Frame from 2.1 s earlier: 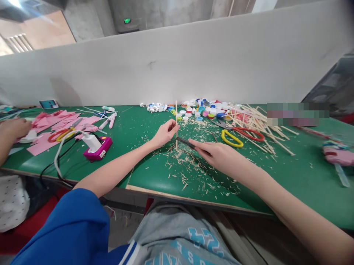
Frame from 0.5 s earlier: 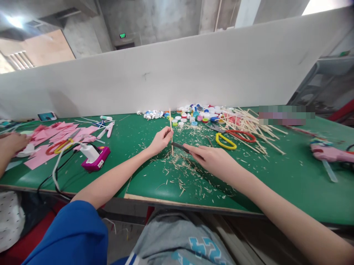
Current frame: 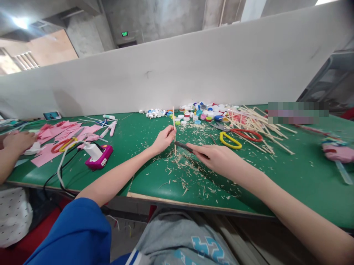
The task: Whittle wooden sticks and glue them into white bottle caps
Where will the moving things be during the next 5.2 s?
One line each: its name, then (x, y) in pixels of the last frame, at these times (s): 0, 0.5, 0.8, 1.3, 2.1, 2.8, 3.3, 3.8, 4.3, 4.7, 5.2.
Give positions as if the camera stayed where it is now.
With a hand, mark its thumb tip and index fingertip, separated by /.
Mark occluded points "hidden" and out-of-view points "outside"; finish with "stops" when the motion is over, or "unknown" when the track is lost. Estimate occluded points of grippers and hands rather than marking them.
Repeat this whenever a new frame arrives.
red-handled knife: (190, 149) (190, 157) (190, 152) (189, 149) (189, 157) (190, 149) (189, 157) (190, 147) stops
right hand: (196, 152)/(186, 145) (196, 159)/(185, 154) (197, 155)/(187, 148) (197, 153)/(187, 145) (196, 158)/(185, 152) (197, 153)/(187, 144) (196, 160)/(184, 153) (197, 152)/(187, 143) (196, 153)/(186, 144) stops

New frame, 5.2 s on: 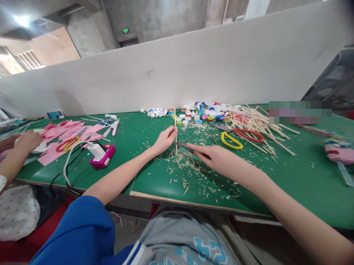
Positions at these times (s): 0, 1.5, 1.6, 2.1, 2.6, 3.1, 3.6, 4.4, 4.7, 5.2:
red-handled knife: (191, 150) (199, 153) (201, 148) (195, 156) (195, 158) (193, 159) (192, 152) (193, 147) stops
right hand: (196, 153)/(186, 145) (205, 157)/(198, 144) (207, 155)/(201, 142) (200, 161)/(193, 151) (200, 162)/(192, 153) (200, 163)/(191, 155) (201, 159)/(190, 148) (200, 151)/(190, 144) (200, 151)/(183, 142) (192, 152)/(181, 143)

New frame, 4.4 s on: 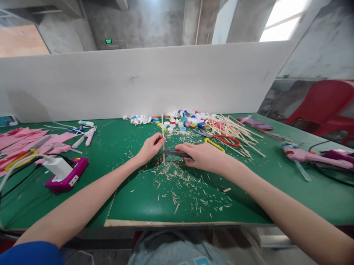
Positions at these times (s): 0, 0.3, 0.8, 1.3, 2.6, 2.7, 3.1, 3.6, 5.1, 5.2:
red-handled knife: (179, 154) (179, 155) (180, 156) (181, 157) (181, 167) (181, 164) (180, 156) (180, 157) (179, 162) (179, 156)
right hand: (187, 158)/(177, 151) (187, 158)/(169, 150) (180, 160)/(167, 150) (180, 161)/(167, 151) (182, 171)/(166, 164) (181, 168)/(167, 158) (180, 160)/(167, 150) (179, 161)/(166, 150) (178, 165)/(166, 155) (178, 161)/(167, 150)

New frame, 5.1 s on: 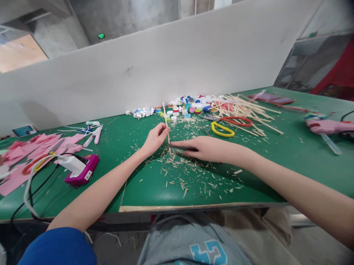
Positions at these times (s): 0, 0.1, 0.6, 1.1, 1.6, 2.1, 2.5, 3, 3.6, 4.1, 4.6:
right hand: (184, 152)/(171, 144) (183, 148)/(171, 139) (185, 146)/(173, 137) (186, 157)/(172, 151) (184, 146)/(173, 138) (186, 148)/(173, 139) (185, 148)/(173, 139) (186, 147)/(173, 138) (187, 150)/(173, 141) (183, 147)/(171, 139) (185, 148)/(172, 139)

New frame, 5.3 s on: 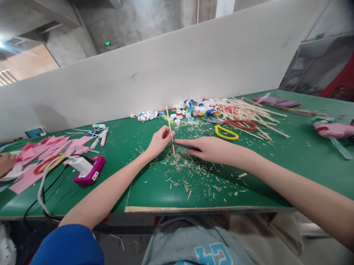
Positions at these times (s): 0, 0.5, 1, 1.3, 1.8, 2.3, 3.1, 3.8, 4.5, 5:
red-handled knife: (189, 146) (189, 146) (188, 147) (188, 145) (188, 155) (188, 147) (189, 157) (188, 154) stops
right hand: (187, 151)/(175, 142) (188, 152)/(176, 142) (187, 150)/(175, 141) (187, 149)/(177, 139) (187, 159)/(174, 151) (187, 153)/(175, 144) (190, 161)/(175, 154) (188, 158)/(174, 150) (191, 155)/(176, 150) (191, 155)/(176, 149)

